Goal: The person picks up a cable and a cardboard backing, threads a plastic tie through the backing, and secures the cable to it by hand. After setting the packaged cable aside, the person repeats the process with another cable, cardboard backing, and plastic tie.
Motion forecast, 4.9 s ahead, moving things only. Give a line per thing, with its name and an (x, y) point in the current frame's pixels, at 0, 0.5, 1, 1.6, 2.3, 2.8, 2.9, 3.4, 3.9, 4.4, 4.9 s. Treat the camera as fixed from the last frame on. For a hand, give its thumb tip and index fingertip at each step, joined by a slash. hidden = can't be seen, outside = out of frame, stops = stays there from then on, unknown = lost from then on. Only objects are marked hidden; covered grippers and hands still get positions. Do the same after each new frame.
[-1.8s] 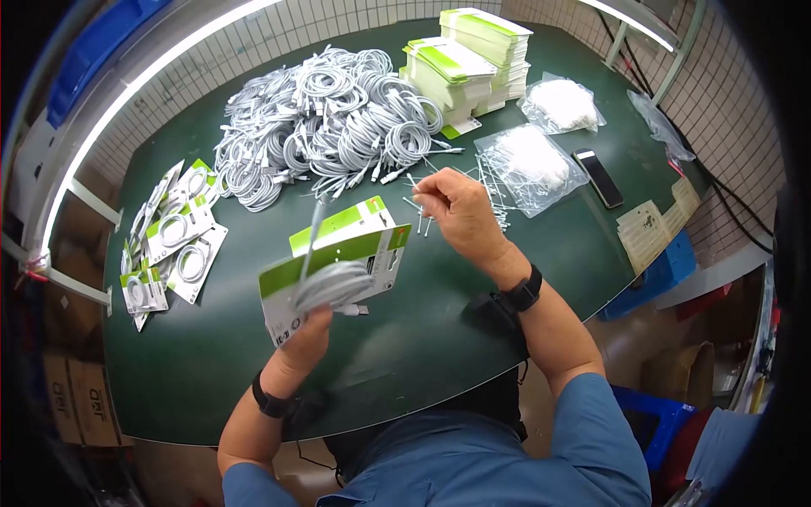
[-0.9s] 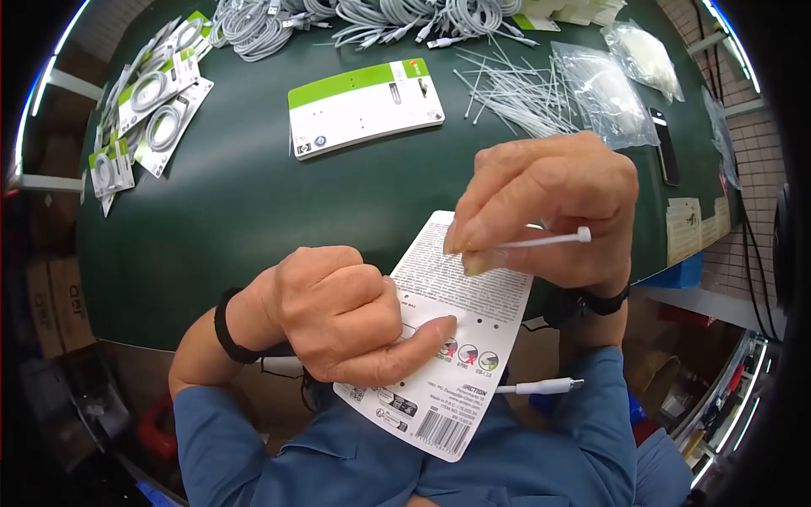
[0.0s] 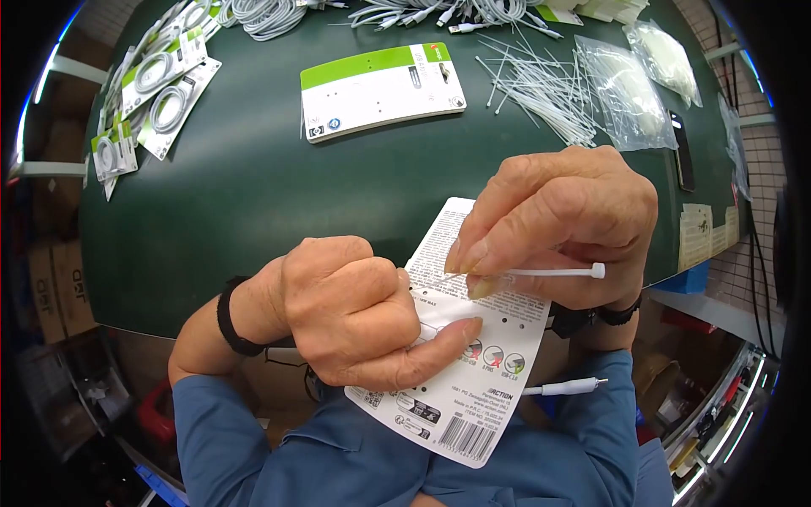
green and white cardboard backing: (456, 332) (452, 351) (411, 232) (388, 44) (390, 65) (397, 70) (403, 66) (406, 72) (413, 70) (420, 70) (425, 54)
coiled white USB cable: (555, 388) (556, 373) (463, 243) (378, 42) (388, 61) (394, 66) (399, 65) (407, 69) (415, 62) (424, 70) (423, 57)
white plastic zip tie: (520, 273) (479, 285) (473, 166) hidden hidden hidden hidden hidden (415, 164) (422, 162) (425, 175)
left hand: (432, 320)/(467, 317) (423, 316)/(461, 313) (429, 242)/(447, 214) (355, 64)/(347, 48) (372, 75)/(364, 60) (380, 68)/(378, 69) (383, 70)/(380, 70) (394, 82)/(392, 78) (402, 86)/(394, 72) (400, 105)/(401, 84) (399, 92)/(399, 67)
right hand: (485, 282)/(480, 263) (472, 293)/(457, 284) (521, 98)/(525, 43) (381, 206)/(386, 175) (439, 129)/(450, 112) (441, 134)/(440, 119) (435, 142)/(426, 131) (414, 155)/(408, 139) (413, 141)/(418, 132) (427, 140)/(421, 131) (436, 144)/(429, 135)

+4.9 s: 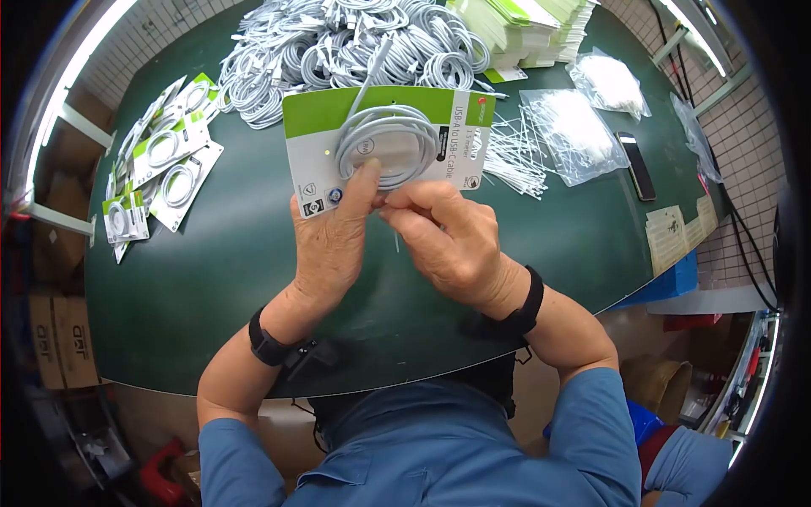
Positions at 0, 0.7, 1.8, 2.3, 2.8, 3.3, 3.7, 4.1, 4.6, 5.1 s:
green and white cardboard backing: (388, 146) (386, 143) (402, 153) (403, 159) (406, 165) (404, 156) (399, 154) (402, 159) (407, 161) (403, 152)
coiled white USB cable: (387, 148) (386, 149) (401, 160) (405, 164) (409, 168) (410, 168) (406, 165) (410, 167) (410, 169) (402, 159)
white plastic zip tie: (395, 238) (404, 247) (396, 209) (401, 212) (406, 214) (410, 217) (412, 218) (411, 217) (402, 216) (401, 201)
left hand: (371, 178)/(370, 158) (373, 175)/(372, 152) (383, 183)/(384, 167) (389, 179)/(396, 161) (393, 184)/(402, 166) (394, 184)/(393, 162) (390, 182)/(387, 158) (394, 188)/(395, 170) (394, 188)/(399, 179) (381, 174)/(390, 163)
right hand: (402, 214)/(394, 209) (386, 234)/(395, 230) (398, 219)/(423, 210) (424, 179)/(414, 164) (431, 187)/(411, 176) (432, 208)/(420, 208) (429, 210)/(420, 206) (426, 203)/(419, 197) (421, 209)/(410, 203) (469, 162)/(471, 156)

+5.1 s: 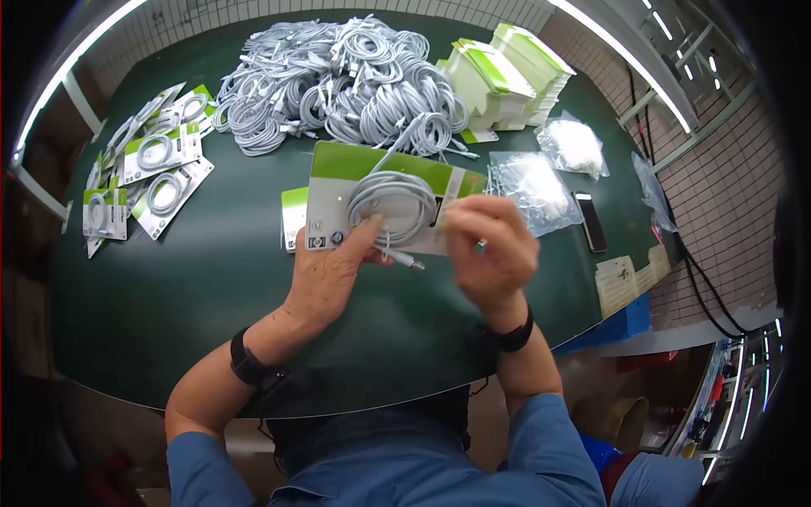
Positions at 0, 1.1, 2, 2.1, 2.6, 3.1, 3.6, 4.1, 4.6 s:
green and white cardboard backing: (393, 202) (420, 233) (423, 247) (424, 249) (416, 262) (411, 248) (383, 209) (376, 249) (372, 278)
coiled white USB cable: (392, 208) (426, 251) (421, 259) (419, 262) (409, 273) (407, 262) (369, 210) (361, 257) (373, 286)
white plastic zip tie: (387, 243) (411, 274) hidden hidden hidden hidden hidden hidden hidden
left hand: (374, 218)/(380, 209) (407, 254)/(411, 238) (403, 260)/(408, 234) (401, 262)/(407, 236) (398, 273)/(403, 252) (394, 260)/(395, 252) (365, 229)/(361, 205) (344, 253)/(347, 195) (348, 284)/(361, 248)
right hand: (449, 217)/(453, 213) (443, 224)/(392, 238) (415, 254)/(407, 238) (423, 237)/(406, 241) (415, 228)/(410, 232) (440, 229)/(436, 233) (436, 213)/(435, 200) (405, 243)/(417, 226) (388, 269)/(384, 245)

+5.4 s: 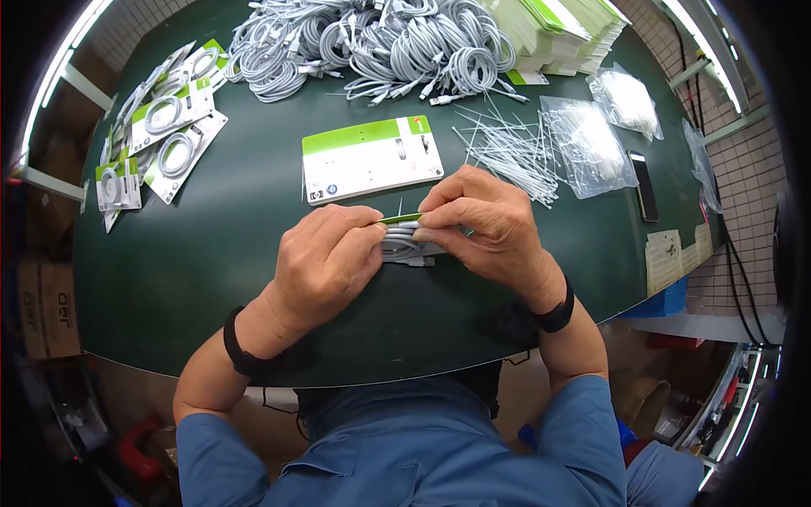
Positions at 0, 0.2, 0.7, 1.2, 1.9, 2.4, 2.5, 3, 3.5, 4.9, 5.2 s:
green and white cardboard backing: (399, 233) (397, 233) (397, 237) (401, 240) (435, 250) (436, 251) (435, 250) (443, 253) (450, 248) (452, 258) (452, 259)
coiled white USB cable: (403, 245) (400, 244) (400, 248) (402, 250) (418, 263) (421, 264) (420, 263) (430, 265) (436, 258) (436, 263) (437, 265)
white plastic zip tie: (400, 207) (399, 207) (401, 211) (405, 211) (426, 221) (429, 222) (431, 223) (445, 227) (445, 218) (444, 226) (443, 228)
white plastic zip tie: hidden hidden hidden hidden hidden hidden hidden hidden (476, 131) (443, 185) (438, 191)
left hand: (370, 238)/(378, 227) (369, 240)/(375, 228) (364, 240)/(375, 235) (373, 245)/(385, 232) (383, 254)/(397, 248) (386, 255)/(402, 248) (387, 256)/(403, 248) (395, 253)/(409, 250) (402, 249)/(415, 241) (405, 259)/(416, 251) (405, 259)/(416, 253)
right hand: (422, 233)/(428, 223) (422, 235)/(426, 224) (421, 240)/(426, 229) (425, 244)/(432, 234) (507, 176)/(516, 166) (463, 159)/(472, 155) (464, 160)/(474, 158) (473, 151)/(481, 147) (483, 142)/(485, 135) (446, 168)/(443, 171) (440, 175)/(437, 177)

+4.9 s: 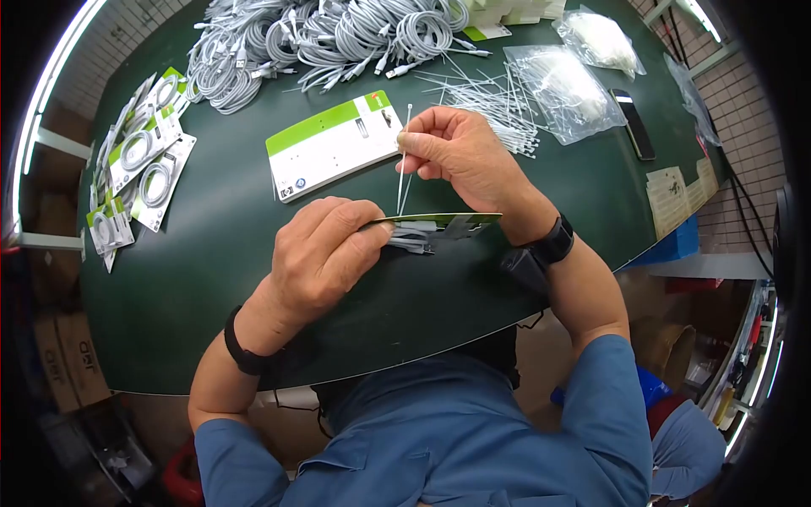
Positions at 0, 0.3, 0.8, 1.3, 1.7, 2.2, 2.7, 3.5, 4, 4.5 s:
green and white cardboard backing: (422, 228) (422, 230) (422, 229) (422, 229) (422, 229) (420, 232) (416, 242) (385, 247) (387, 247) (392, 251)
coiled white USB cable: (405, 237) (407, 239) (407, 238) (408, 239) (409, 239) (408, 244) (405, 254) (380, 243) (383, 243) (388, 247)
white plastic zip tie: (404, 155) (400, 162) (395, 171) (394, 176) (398, 231) (409, 250) (393, 200) (371, 185) (361, 192) (362, 194)
right hand: (403, 137)/(402, 140) (398, 145)/(397, 148) (390, 159)/(393, 165) (389, 164)/(393, 169) (388, 184)/(393, 186) (394, 207)/(397, 214) (391, 213)/(392, 219) (379, 199)/(378, 189) (364, 190)/(366, 187) (363, 189)/(365, 187)

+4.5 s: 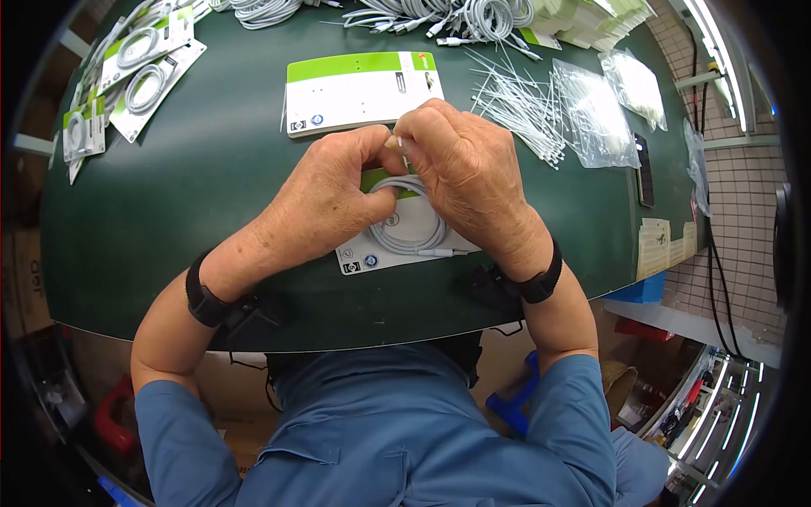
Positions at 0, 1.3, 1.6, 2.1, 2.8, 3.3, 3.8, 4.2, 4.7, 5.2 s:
green and white cardboard backing: (411, 222) (409, 205) (407, 203) (395, 201) (385, 201) (389, 205) (405, 188) (425, 187) (431, 213) (437, 210)
coiled white USB cable: (407, 215) (396, 206) (396, 202) (388, 199) (383, 200) (380, 204) (389, 192) (394, 192) (405, 216) (416, 217)
white plastic zip tie: (402, 150) (424, 223) (406, 183) (406, 171) (404, 172) (395, 171) (391, 161) (388, 158) (403, 152) (417, 148)
left hand: (387, 194)/(393, 176) (390, 182)/(398, 168) (384, 179)/(392, 165) (372, 170)/(388, 155) (361, 171)/(379, 157) (362, 176)/(379, 165) (360, 165)/(383, 147) (359, 161)/(388, 138) (360, 180)/(398, 157) (391, 206)/(434, 186)
right hand: (403, 145)/(411, 142) (420, 212)/(393, 195) (419, 203)/(400, 192) (421, 189)/(409, 191) (420, 186)/(425, 197) (409, 189)/(403, 195) (485, 125)/(493, 113) (438, 188)/(417, 115) (426, 175)/(418, 137) (435, 136)/(433, 133)

